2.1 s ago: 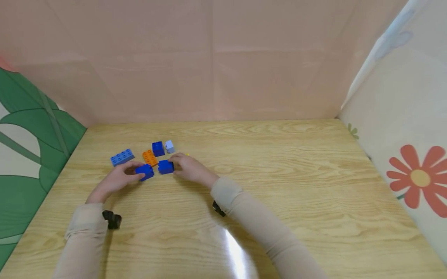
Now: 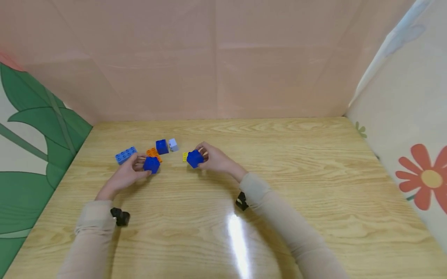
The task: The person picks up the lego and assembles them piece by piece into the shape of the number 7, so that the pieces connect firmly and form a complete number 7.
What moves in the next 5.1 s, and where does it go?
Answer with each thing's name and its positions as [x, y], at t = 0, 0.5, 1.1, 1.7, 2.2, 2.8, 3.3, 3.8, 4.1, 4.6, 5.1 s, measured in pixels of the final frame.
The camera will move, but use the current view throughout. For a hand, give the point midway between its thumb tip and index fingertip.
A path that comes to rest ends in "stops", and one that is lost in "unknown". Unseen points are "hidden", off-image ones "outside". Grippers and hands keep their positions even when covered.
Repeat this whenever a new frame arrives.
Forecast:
dark blue square lego brick: [195, 159] [210, 155] [218, 156] [221, 154] [223, 155] stops
dark blue square lego brick: [152, 164] [163, 161] [189, 152] [207, 147] [213, 145] [218, 144] [221, 145] stops
left hand: [158, 164] [171, 160] [195, 151] [213, 144] [219, 143] [224, 143] [227, 143] [227, 140] [227, 140] [229, 146] [229, 147]
right hand: [204, 159] [221, 156] [229, 156] [232, 155] [232, 155] [229, 143] [231, 143] stops

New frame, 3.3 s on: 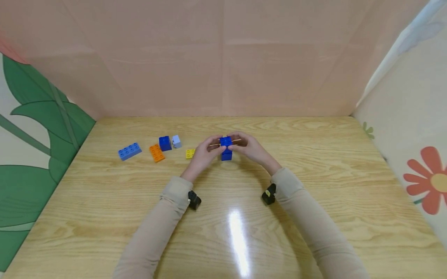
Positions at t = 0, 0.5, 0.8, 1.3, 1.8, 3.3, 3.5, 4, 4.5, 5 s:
left hand: [232, 141] [232, 138] [232, 138] [233, 145] [233, 145] [234, 141] [235, 142] [235, 142] [234, 142] [211, 133]

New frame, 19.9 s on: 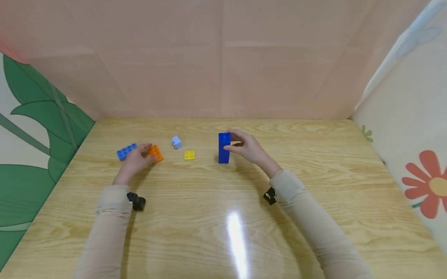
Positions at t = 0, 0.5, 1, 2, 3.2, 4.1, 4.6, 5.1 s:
flat orange lego plate: [156, 153] [159, 156] [164, 159] [173, 145] [208, 136] [217, 135] stops
left hand: [162, 151] [167, 155] [173, 158] [178, 147] [212, 136] [223, 138] stops

